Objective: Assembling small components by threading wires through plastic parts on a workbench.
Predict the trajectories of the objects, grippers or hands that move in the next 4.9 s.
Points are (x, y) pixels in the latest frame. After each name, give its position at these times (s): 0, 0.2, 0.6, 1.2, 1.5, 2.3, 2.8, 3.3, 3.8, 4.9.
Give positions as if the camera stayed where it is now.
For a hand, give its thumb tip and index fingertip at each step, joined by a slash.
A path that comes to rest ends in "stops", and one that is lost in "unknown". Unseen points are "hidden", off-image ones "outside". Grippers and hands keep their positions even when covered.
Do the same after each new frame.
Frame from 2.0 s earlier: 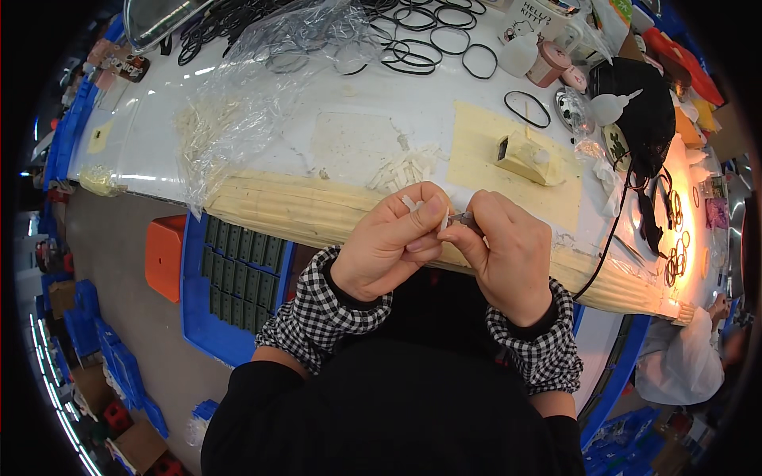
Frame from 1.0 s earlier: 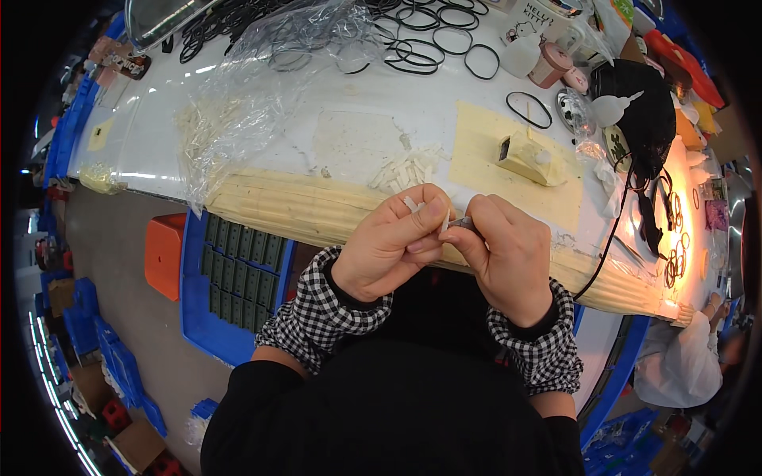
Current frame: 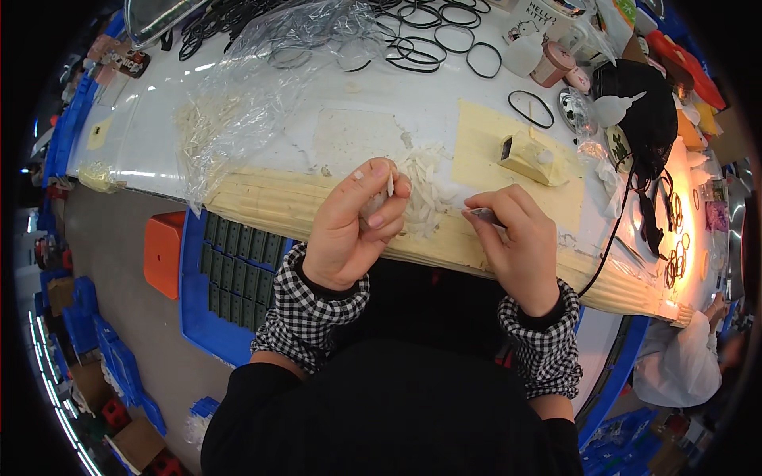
small metal blade: (483, 214) (441, 232) (493, 208) (515, 239) (486, 221) (466, 228) (465, 228) (466, 227) (463, 233) (478, 198)
bunch of white plastic pieces: (373, 205) (362, 206) (384, 212) (405, 207) (407, 204) (413, 209) (413, 208) (411, 208) (411, 210) (402, 252)
small white plastic piece: (391, 183) (375, 177) hidden hidden hidden hidden hidden hidden hidden hidden
small white plastic piece: hidden hidden (466, 193) (455, 204) (446, 214) (449, 230) (448, 229) (447, 231) (446, 234) hidden
left hand: (377, 164)/(391, 181) (360, 160)/(383, 165) (393, 173)/(417, 182) (440, 198)/(454, 194) (433, 192)/(445, 211) (439, 203)/(443, 223) (440, 204)/(444, 224) (437, 203)/(439, 228) (439, 207)/(442, 226) (395, 190)/(413, 239)
right hand: (475, 217)/(477, 206) (452, 234)/(444, 220) (482, 208)/(478, 193) (465, 219)/(472, 208) (449, 232)/(472, 212) (441, 242)/(478, 234) (440, 243)/(476, 235) (438, 246)/(476, 232) (439, 250)/(474, 237) (482, 201)/(480, 187)

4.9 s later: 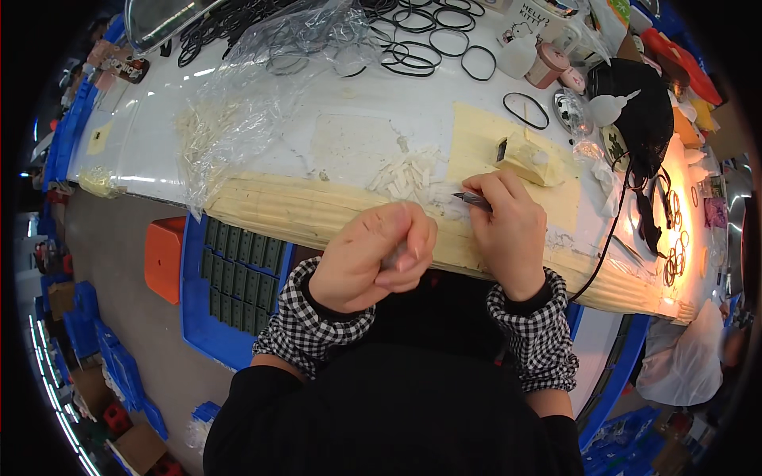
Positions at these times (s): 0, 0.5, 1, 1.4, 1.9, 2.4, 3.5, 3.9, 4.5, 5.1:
small metal blade: (473, 200) (527, 459) (521, 456) (516, 454) (514, 452) (535, 447) (528, 220) (529, 232) (483, 229) (471, 231)
bunch of white plastic pieces: (394, 255) (332, 185) (330, 181) (320, 172) hidden hidden (330, 111) stops
small white plastic piece: hidden hidden hidden hidden hidden hidden (460, 201) (464, 216) (454, 223) (457, 232)
left hand: (388, 194)/(406, 242) (321, 143)/(333, 159) (321, 142)/(334, 158) (303, 133)/(321, 146) (319, 111)/(330, 131) (361, 103)/(347, 98) (445, 206)/(456, 192) (447, 202)/(459, 206) (442, 195)/(450, 217) (445, 207)/(452, 227)
right hand: (476, 203)/(474, 189) outside outside outside outside (529, 466)/outside (469, 211)/(475, 205) (470, 225)/(480, 217) (458, 240)/(487, 232) (447, 246)/(485, 230)

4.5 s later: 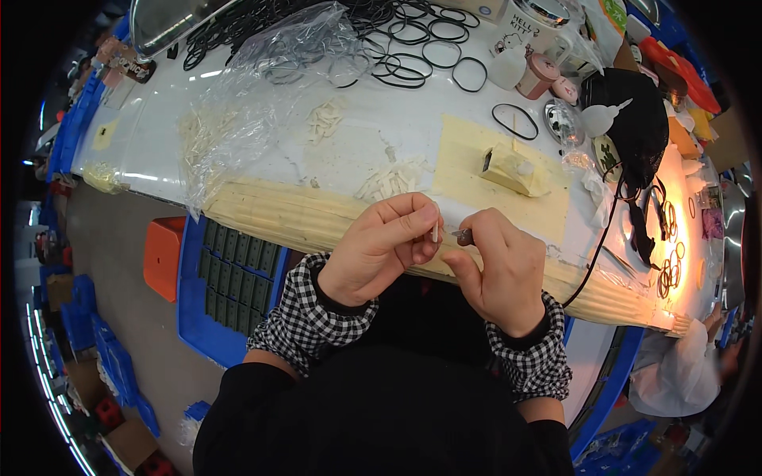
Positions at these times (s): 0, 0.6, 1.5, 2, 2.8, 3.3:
small metal blade: (464, 237) (453, 239) (450, 241) (451, 238) (451, 212) (467, 225)
small white plastic piece: (436, 231) (438, 240) (436, 240) (435, 241) (390, 200) hidden
right hand: (439, 247)/(469, 240) (428, 252)/(468, 238) (426, 253)/(467, 242) (427, 252)/(467, 241) (457, 219)/(452, 205) (468, 228)/(464, 211)

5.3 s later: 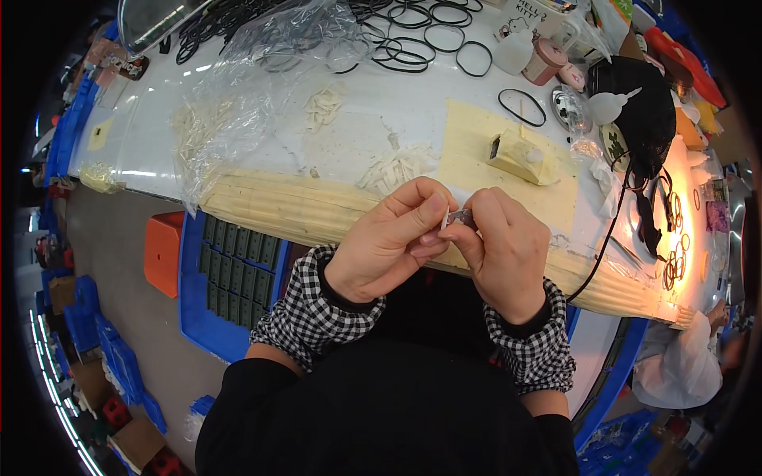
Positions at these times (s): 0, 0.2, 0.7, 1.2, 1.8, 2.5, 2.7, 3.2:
small metal blade: (460, 218) (460, 220) (460, 222) (461, 220) (496, 204) (459, 215) (468, 212) (481, 237)
small white plastic piece: (445, 218) (446, 218) (446, 220) (447, 222) (402, 185) hidden hidden hidden
left hand: (434, 194)/(446, 206) (435, 195)/(447, 206) (437, 197)/(446, 208) (436, 198)/(445, 209) (389, 165)/(406, 180) (396, 169)/(414, 169) (399, 175)/(416, 174) (417, 178)/(430, 186)
right hand: (433, 231)/(475, 221) (433, 234)/(475, 224) (432, 238)/(476, 226) (432, 235)/(475, 224) (465, 213)/(487, 205) (464, 223)/(463, 209) (473, 216)/(471, 203) (467, 215)/(470, 208)

